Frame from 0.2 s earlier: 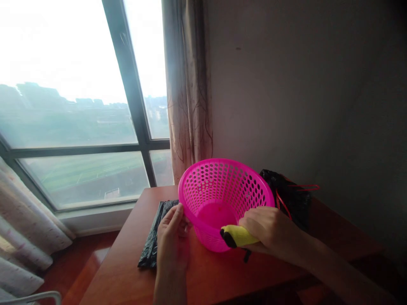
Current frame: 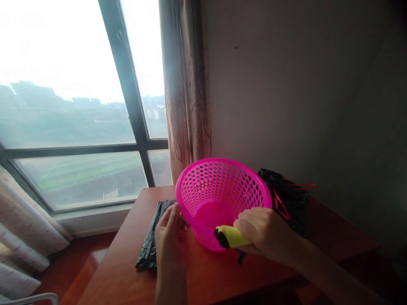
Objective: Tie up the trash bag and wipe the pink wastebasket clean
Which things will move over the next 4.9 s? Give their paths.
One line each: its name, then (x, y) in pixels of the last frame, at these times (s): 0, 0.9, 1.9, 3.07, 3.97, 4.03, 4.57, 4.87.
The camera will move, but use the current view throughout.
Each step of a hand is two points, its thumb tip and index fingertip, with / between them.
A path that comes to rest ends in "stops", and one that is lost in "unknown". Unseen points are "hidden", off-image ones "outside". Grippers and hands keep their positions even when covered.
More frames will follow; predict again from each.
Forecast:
yellow cloth with black trim: (232, 237) (217, 222) (220, 231) (229, 232) (228, 235) (232, 234) (231, 228) (219, 230)
left hand: (181, 204)/(181, 211) (197, 213)/(196, 217) (185, 215)/(186, 221) unknown
right hand: (231, 243)/(242, 237) (215, 226)/(227, 224) (217, 237)/(232, 231) (228, 238)/(240, 232) (227, 242)/(240, 236) (231, 241)/(243, 235) (229, 236)/(242, 232) (217, 239)/(232, 234)

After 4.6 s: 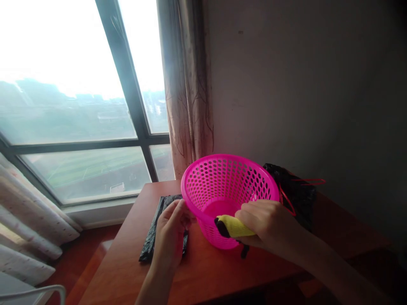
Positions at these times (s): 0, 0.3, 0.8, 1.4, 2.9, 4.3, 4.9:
pink perforated wastebasket: (228, 198) (220, 197) (219, 198) (223, 202) (217, 197) (219, 199) (219, 195)
yellow cloth with black trim: (233, 226) (222, 228) (225, 231) (231, 228) (221, 238) (231, 238) (222, 235)
left hand: (186, 202)/(190, 212) (197, 227)/(202, 235) (194, 222)/(196, 233) (181, 203)/(182, 218) (172, 200)/(170, 212) (172, 200)/(173, 203) (203, 235)/(203, 236)
right hand: (232, 234)/(246, 230) (219, 237)/(235, 232) (226, 239)/(238, 234) (230, 234)/(242, 231) (223, 243)/(237, 238) (232, 246)/(239, 234) (223, 241)/(228, 230)

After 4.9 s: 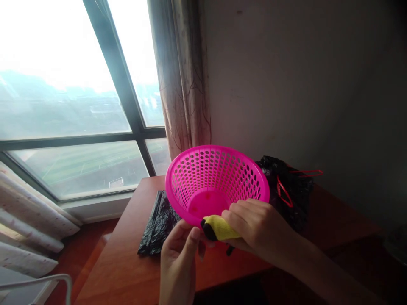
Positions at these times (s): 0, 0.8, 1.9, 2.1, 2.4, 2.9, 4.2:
yellow cloth with black trim: (219, 228) (217, 229) (225, 238) (219, 233) (214, 232) (226, 235) (220, 239)
left hand: (199, 230)/(199, 229) (198, 226)/(198, 227) (167, 208)/(171, 218) (182, 217)/(184, 224) (196, 225)/(194, 224) (172, 201)/(168, 206) (172, 212)/(170, 220)
right hand: (220, 234)/(225, 224) (216, 238)/(221, 224) (225, 245)/(231, 233) (218, 244)/(227, 231) (211, 241)/(223, 229) (226, 242)/(235, 230) (220, 250)/(226, 233)

